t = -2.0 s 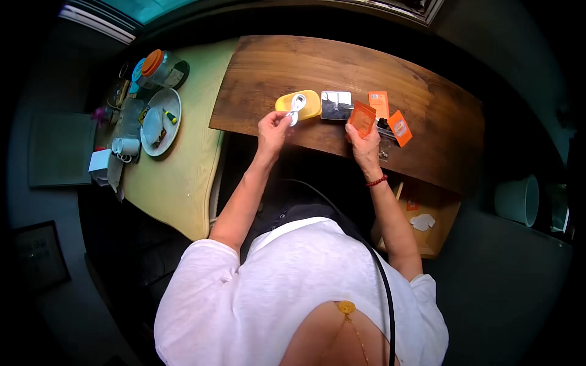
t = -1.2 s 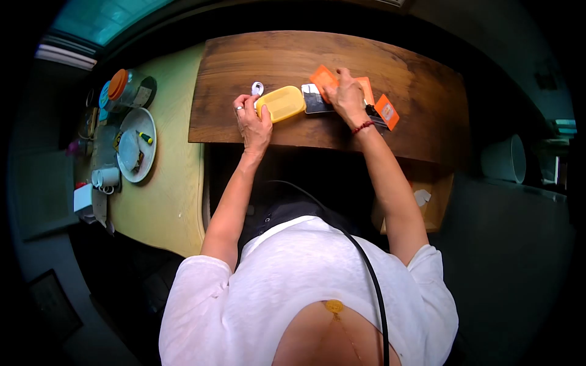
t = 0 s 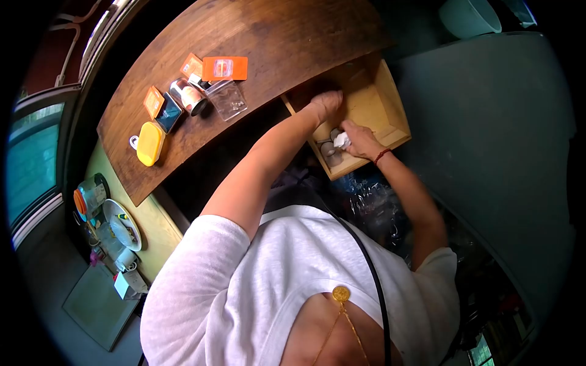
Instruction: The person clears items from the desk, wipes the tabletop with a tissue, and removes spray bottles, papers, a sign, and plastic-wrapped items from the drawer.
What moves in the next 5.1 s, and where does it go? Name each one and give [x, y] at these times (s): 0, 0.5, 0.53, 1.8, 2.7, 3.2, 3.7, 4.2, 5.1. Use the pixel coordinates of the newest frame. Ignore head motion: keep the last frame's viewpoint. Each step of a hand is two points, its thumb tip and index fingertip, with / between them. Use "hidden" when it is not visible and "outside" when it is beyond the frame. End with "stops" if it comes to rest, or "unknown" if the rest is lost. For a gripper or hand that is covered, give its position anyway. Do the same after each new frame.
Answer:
orange packet: [328, 103] [320, 98] [312, 101] [165, 171] [132, 168] stops
crumpled white tissue: [342, 141] [333, 146] [333, 145] [168, 112] [101, 149] [113, 179] [134, 197] [123, 161] [128, 152]
thin silver pencil: hidden hidden hidden [175, 139] [110, 169] [112, 210] [135, 207] [142, 208] [142, 208]
left hand: [336, 105]/[337, 100] [319, 111]/[312, 108] [311, 114]/[306, 109] [160, 180]/[158, 172] [123, 179]/[113, 182] [122, 225]/[124, 219] [143, 219]/[143, 219] [120, 207]/[114, 206] [243, 167]/[248, 159]
right hand: [351, 141]/[348, 132] [340, 138]/[334, 130] [340, 138]/[334, 131] [168, 130]/[173, 127] [99, 165]/[102, 161] [109, 198]/[114, 193] [108, 198]/[118, 196] [114, 174]/[113, 146] [338, 146]/[340, 143]

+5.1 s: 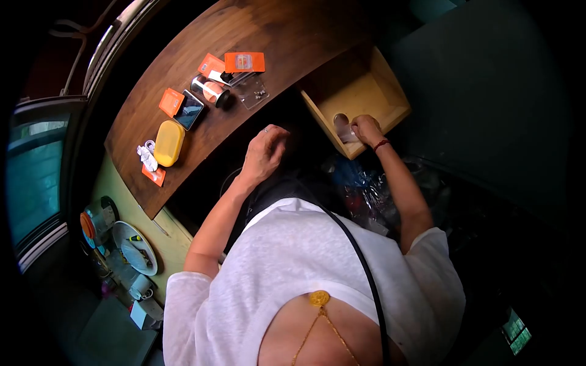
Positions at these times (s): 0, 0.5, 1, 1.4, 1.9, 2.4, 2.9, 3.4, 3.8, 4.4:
orange packet: hidden hidden hidden hidden hidden hidden hidden [363, 98] [302, 92] [188, 63]
clear plastic cup: [344, 128] [339, 113] [305, 120] [297, 125] [302, 120] [304, 119] [304, 125] [312, 122] [281, 130] [134, 197]
long translucent plastic case: hidden hidden hidden hidden hidden hidden hidden [350, 90] [276, 87] [131, 155]
round metal lid: hidden hidden [337, 118] hidden hidden hidden hidden [369, 88] [300, 79] [180, 58]
left hand: [281, 144]/[286, 135] [338, 127]/[335, 102] [314, 132]/[298, 112] [308, 135]/[291, 117] [311, 131]/[293, 114] [312, 130]/[294, 111] [314, 135]/[294, 116] [323, 128]/[309, 113] [293, 133]/[289, 110] [137, 200]/[148, 166]
right hand: [353, 127]/[354, 125] [354, 115]/[348, 110] [342, 123]/[340, 111] [311, 94]/[317, 89] [326, 65]/[325, 66] [317, 48]/[314, 49] [331, 58]/[329, 56] [362, 86]/[366, 83] [289, 85]/[288, 80] [171, 64]/[178, 50]

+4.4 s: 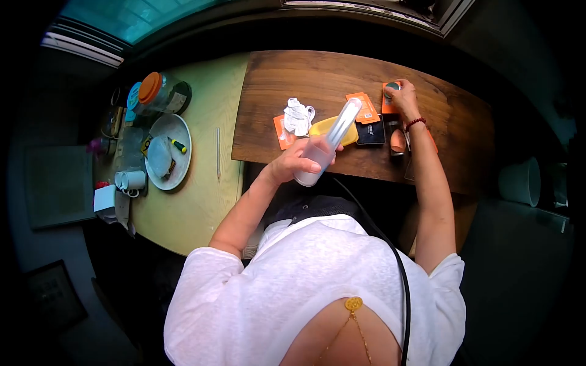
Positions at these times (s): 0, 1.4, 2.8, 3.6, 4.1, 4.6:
clear plastic cup: [313, 162] [304, 80] [310, 84] stops
long translucent plastic case: [341, 126] [333, 89] [333, 96] stops
metal pin with black knob: hidden hidden hidden [410, 208] [384, 202] [381, 201]
left hand: [317, 169]/[339, 150] [311, 88]/[301, 69] [321, 135]/[312, 119] [444, 225]/[442, 213] [425, 216]/[425, 210] [421, 212]/[421, 206]
right hand: [385, 86]/[393, 81] [337, 99]/[344, 90] [436, 208]/[435, 207] [445, 222]/[447, 215] [430, 223]/[431, 214] [433, 218]/[435, 209]

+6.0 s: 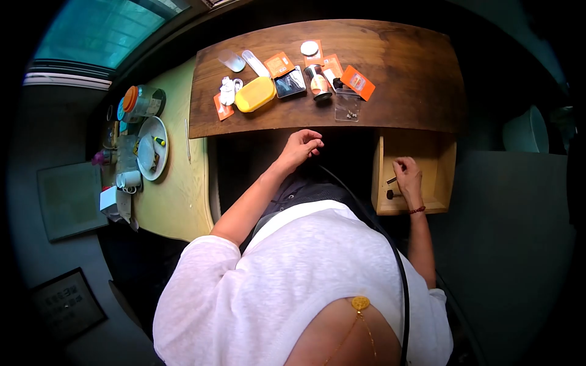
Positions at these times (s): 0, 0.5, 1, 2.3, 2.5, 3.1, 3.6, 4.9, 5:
plastic box with yellow lid: [255, 94] [255, 94] [255, 94] [246, 91] [253, 95] [320, 130] [366, 146] [428, 151] [428, 151]
orange packet: [358, 82] [358, 82] [358, 82] [358, 82] [358, 82] [358, 82] [358, 82] [346, 111] [323, 112]
small clear plastic bag: [347, 108] [346, 108] [417, 176] hidden hidden [414, 188] hidden hidden hidden
clear tube with peach makeup sponge: [318, 83] [318, 83] [318, 83] [316, 90] [324, 92] [431, 180] [431, 182] [433, 191] [433, 191]
left hand: [320, 141]/[321, 138] [315, 133]/[318, 130] [283, 122]/[283, 119] [228, 90]/[246, 89] [232, 92]/[254, 93] [312, 131]/[322, 122] [358, 161]/[362, 132] [346, 118]/[345, 122] [325, 119]/[325, 123]
right hand: [395, 165]/[397, 160] [353, 106]/[361, 99] [423, 176]/[423, 176] [306, 93]/[318, 80] [314, 97]/[328, 83] [425, 175]/[439, 176] [432, 176]/[444, 177] [372, 94]/[373, 91] [351, 77]/[355, 72]

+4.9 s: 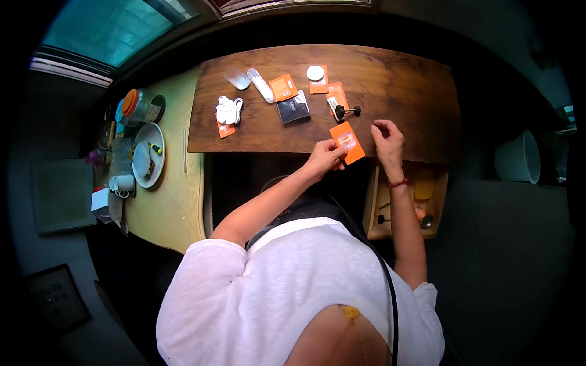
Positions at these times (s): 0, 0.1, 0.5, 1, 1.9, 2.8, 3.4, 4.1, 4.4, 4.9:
orange packet: [283, 87] [283, 87] [283, 87] [283, 87] [283, 87] [271, 80] hidden hidden hidden hidden
orange packet: [336, 95] [336, 95] [335, 92] [331, 73] [324, 73] hidden hidden hidden hidden hidden
orange packet: [347, 143] [326, 142] [266, 126] [250, 109] [240, 110] [235, 110] [229, 118] [233, 123] [225, 125] [224, 115]
orange packet: [225, 128] [225, 128] [225, 128] [225, 128] [225, 128] [225, 128] [225, 128] [229, 127] [238, 129] [204, 122]
crumpled white tissue: [226, 111] [226, 111] [226, 111] [226, 111] [226, 111] [226, 111] [226, 111] [226, 111] [226, 111] [210, 105]
left hand: [347, 149]/[345, 153] [327, 149]/[326, 153] [270, 134]/[269, 133] [251, 117]/[252, 115] [240, 118]/[242, 116] [235, 117]/[237, 116] [232, 127]/[224, 109] [221, 128]/[210, 119] [226, 124]/[218, 119] [190, 122]/[190, 122]
right hand: [374, 127]/[375, 124] [354, 108]/[358, 103] [345, 95]/[345, 93] [334, 67]/[341, 67] [326, 77]/[332, 76] [269, 82]/[277, 78] [245, 123]/[237, 114] [246, 126]/[242, 121] [241, 128]/[235, 122] [238, 117]/[235, 109]

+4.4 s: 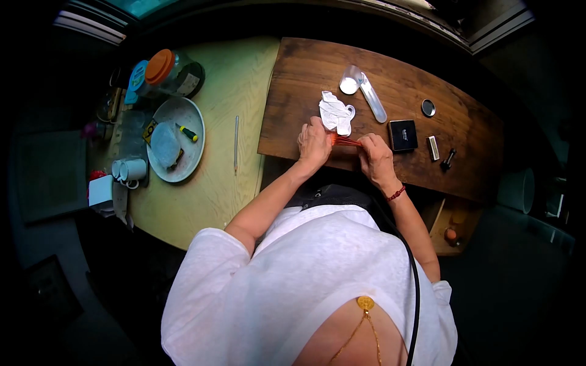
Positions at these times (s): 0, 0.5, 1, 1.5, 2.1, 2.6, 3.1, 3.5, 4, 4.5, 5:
orange packet: [348, 142] [347, 129] [355, 137] hidden hidden hidden hidden hidden hidden hidden hidden
orange packet: [331, 137] [293, 120] [333, 110] [366, 150] [367, 153] [383, 174] [400, 186] [400, 188] [401, 196] [428, 217] [433, 220]
crumpled white tissue: [335, 113] [310, 102] [345, 119] stops
bolt with black knobs: [448, 159] [448, 159] [448, 159] [448, 159] [448, 159] [448, 159] [453, 157] [449, 228] [428, 232] [464, 245] hidden
left hand: [330, 133]/[319, 123] [288, 122]/[285, 120] [315, 118]/[319, 111] [356, 149]/[358, 146] [359, 153]/[364, 151] [392, 179]/[395, 177] [409, 196]/[414, 194] [411, 198]/[415, 195] [411, 208]/[417, 204] [437, 224]/[441, 220] [432, 218]/[435, 209]
right hand: [363, 149]/[362, 142] [362, 135]/[363, 126] [369, 149]/[367, 139] [385, 159]/[375, 140] [377, 159]/[385, 140] [403, 188]/[408, 183] [450, 162]/[454, 164] [451, 230]/[452, 229] [434, 235]/[434, 234] [445, 229]/[451, 220] [443, 225]/[442, 224]

